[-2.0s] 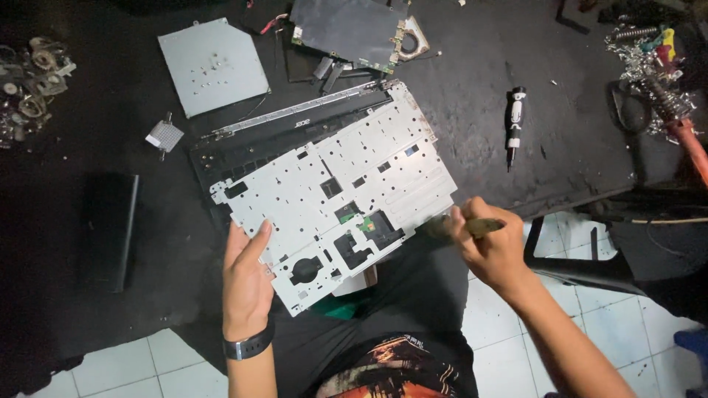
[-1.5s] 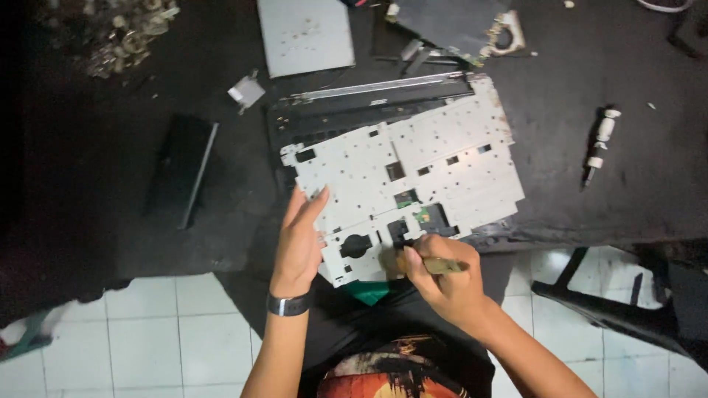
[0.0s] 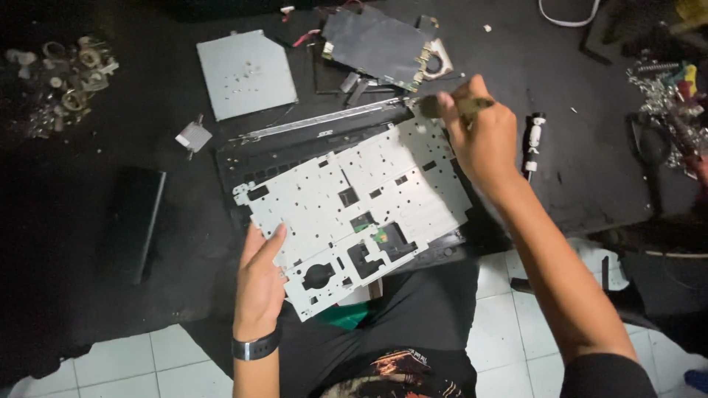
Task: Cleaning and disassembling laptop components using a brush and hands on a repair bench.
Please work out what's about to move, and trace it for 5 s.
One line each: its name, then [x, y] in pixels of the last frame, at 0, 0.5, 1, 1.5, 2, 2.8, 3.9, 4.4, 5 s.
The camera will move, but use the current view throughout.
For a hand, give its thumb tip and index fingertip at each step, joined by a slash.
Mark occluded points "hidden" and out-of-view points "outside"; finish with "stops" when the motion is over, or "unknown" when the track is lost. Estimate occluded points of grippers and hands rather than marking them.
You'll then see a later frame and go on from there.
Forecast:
wooden-handled brush: [454, 105] [473, 132] [435, 191] [365, 195] [329, 172] [270, 168] [404, 238] [471, 231] [467, 223]
left hand: [273, 242]/[258, 223] [281, 228]/[264, 206] [268, 241]/[255, 222] [255, 226]/[253, 219] [218, 239]/[261, 217] [199, 247]/[256, 212] [254, 223]/[256, 214] [260, 235]/[256, 218] [289, 229]/[257, 207]
right hand: [445, 95]/[453, 108] [459, 122]/[482, 141] [423, 183]/[428, 196] [337, 201]/[345, 199] [318, 175]/[322, 176] [248, 175]/[268, 182] [381, 251]/[394, 251] [462, 219]/[470, 230] [457, 208]/[465, 232]

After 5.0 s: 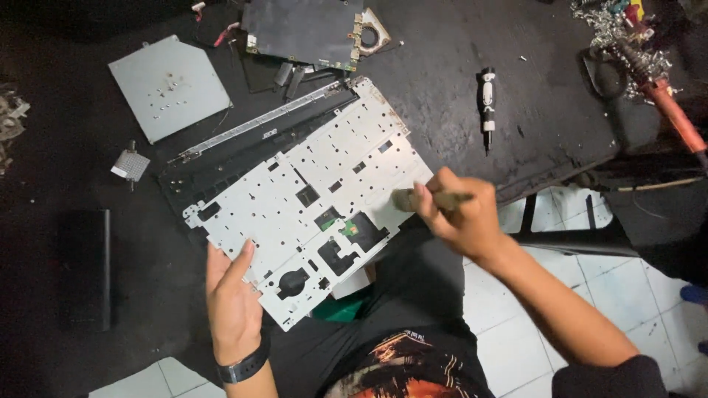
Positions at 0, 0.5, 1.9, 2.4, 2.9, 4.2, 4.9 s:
silver perforated metal plate: [314, 205] [314, 207] [326, 209] [342, 227] [400, 205] [319, 268] [329, 246]
wooden-handled brush: [431, 200] [337, 151] hidden [521, 163] hidden hidden [324, 329]
left hand: [248, 244]/[216, 226] [248, 247]/[224, 224] [234, 248]/[229, 230] [222, 266]/[228, 241] [273, 264]/[292, 222] [191, 321]/[226, 266] [195, 314]/[231, 263]
right hand: [418, 187]/[432, 209] [322, 147]/[328, 167] [503, 118]/[505, 101] [496, 162]/[486, 169] unknown

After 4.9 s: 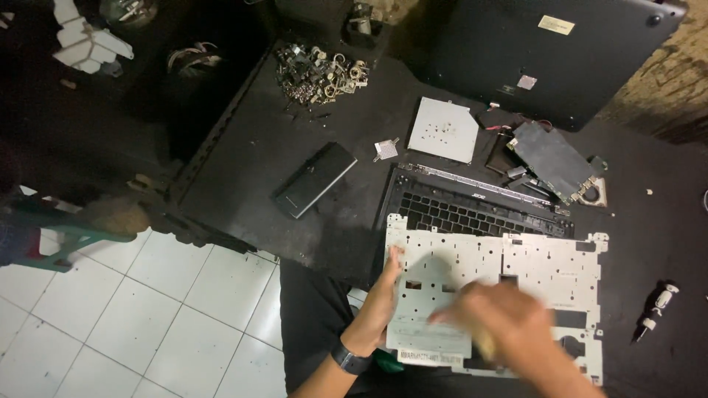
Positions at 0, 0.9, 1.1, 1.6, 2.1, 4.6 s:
silver perforated metal plate: [494, 290] [501, 326] [491, 298] [479, 284] [457, 278] [309, 355]
wooden-handled brush: [478, 332] [429, 280] [433, 297] [427, 357] [508, 309] [620, 396]
black laptop palmrest frame: [470, 219] [470, 219] [470, 219] [470, 219] [470, 219] [521, 269]
left hand: [388, 252]/[400, 246] [384, 272]/[392, 257] [366, 261]/[400, 255] [372, 251]/[386, 244] [355, 247]/[352, 238] [208, 353]/[208, 351]
right hand: [445, 315]/[442, 294] [408, 277]/[423, 270] [417, 295]/[407, 288] [425, 330]/[443, 354] [531, 307]/[511, 319] [620, 362]/[632, 368]

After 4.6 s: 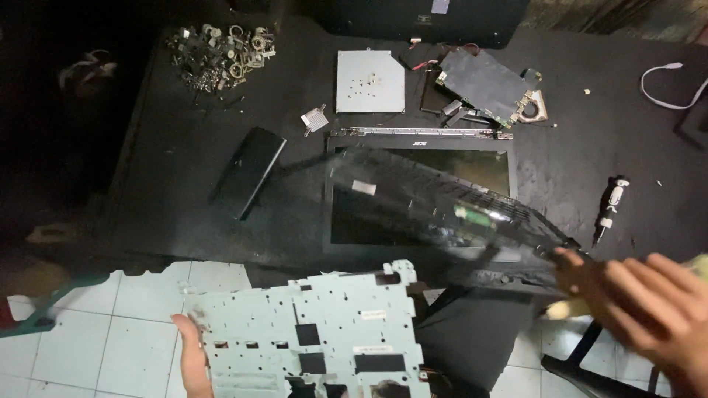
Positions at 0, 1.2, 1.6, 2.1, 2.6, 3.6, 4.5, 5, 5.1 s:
silver perforated metal plate: [304, 343] [419, 211] [425, 198] [435, 184] stops
wooden-handled brush: [575, 307] [546, 300] [531, 294] [528, 296] [526, 327] [350, 219] [390, 174] stops
black laptop palmrest frame: [454, 216] [425, 232] [426, 215] stops
black and white screwdriver: [611, 209] [611, 209] [611, 209] [611, 209] [611, 209] [616, 198] [495, 134] [481, 139] [481, 140]
left hand: [198, 375]/[201, 371] [342, 202]/[350, 197] [357, 196]/[359, 194] [357, 204]/[331, 173] [411, 267]/[411, 264] [355, 232]/[357, 217] [408, 183]/[406, 176] [405, 186]/[396, 177] [409, 185]/[398, 177]
right hand: [570, 276]/[582, 278] [502, 295]/[499, 299] [520, 280]/[484, 279] [520, 282]/[480, 273] [511, 327]/[490, 331] [598, 204]/[623, 228] [473, 144]/[531, 107] [465, 151]/[512, 120] [460, 153]/[508, 121]

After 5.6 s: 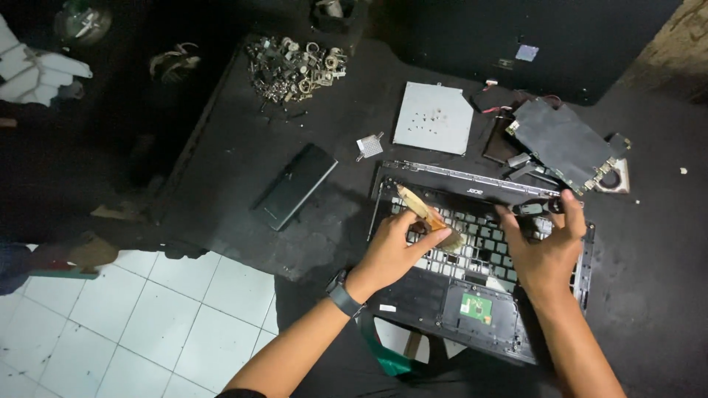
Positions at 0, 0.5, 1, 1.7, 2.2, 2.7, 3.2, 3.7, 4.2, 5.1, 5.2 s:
wooden-handled brush: [429, 218] [426, 218] [429, 216] [415, 230] [398, 226] [385, 222] stops
black and white screwdriver: [533, 208] [527, 209] [539, 194] [468, 159] [451, 174] [450, 171] [450, 172] [439, 149] [434, 139] [408, 160] [408, 160]
left hand: [445, 236]/[443, 218] [441, 236]/[440, 219] [445, 234]/[440, 222] [435, 247]/[432, 226] [423, 244]/[400, 210] [408, 236]/[337, 186] [408, 239]/[346, 188] [407, 237]/[350, 185] stops
right hand: [504, 213]/[563, 198] [500, 214]/[555, 198] [511, 205]/[578, 173] [445, 174]/[493, 135] [434, 190]/[470, 154] [433, 188]/[474, 151] [434, 187]/[472, 150] [415, 165]/[470, 117] [413, 156]/[462, 116] [392, 177]/[427, 134] [394, 178]/[424, 136]

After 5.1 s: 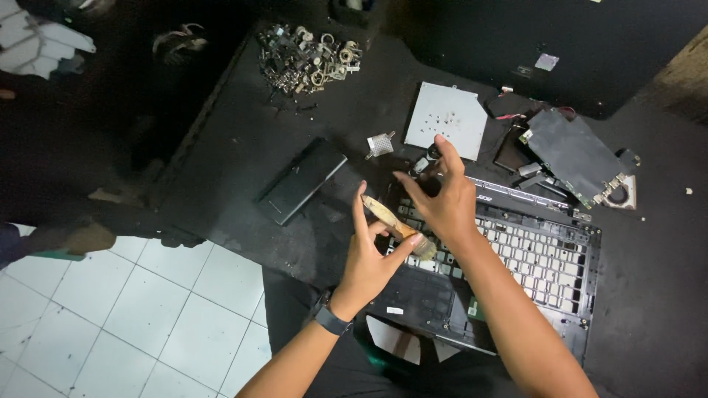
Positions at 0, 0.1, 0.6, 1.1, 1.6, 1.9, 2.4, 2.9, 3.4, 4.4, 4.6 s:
black and white screwdriver: [423, 164] [423, 164] [428, 163] [431, 156] [426, 161] [419, 163] [434, 157] [419, 163] [419, 166] [419, 168] [469, 152]
right hand: [404, 179]/[445, 138] [406, 180]/[441, 140] [408, 177]/[446, 137] [416, 171]/[457, 134] [406, 175]/[447, 133] [403, 179]/[439, 134] [413, 173]/[457, 129] [400, 178]/[437, 135] [406, 183]/[439, 142] [405, 184]/[440, 142] [442, 160]/[509, 127]

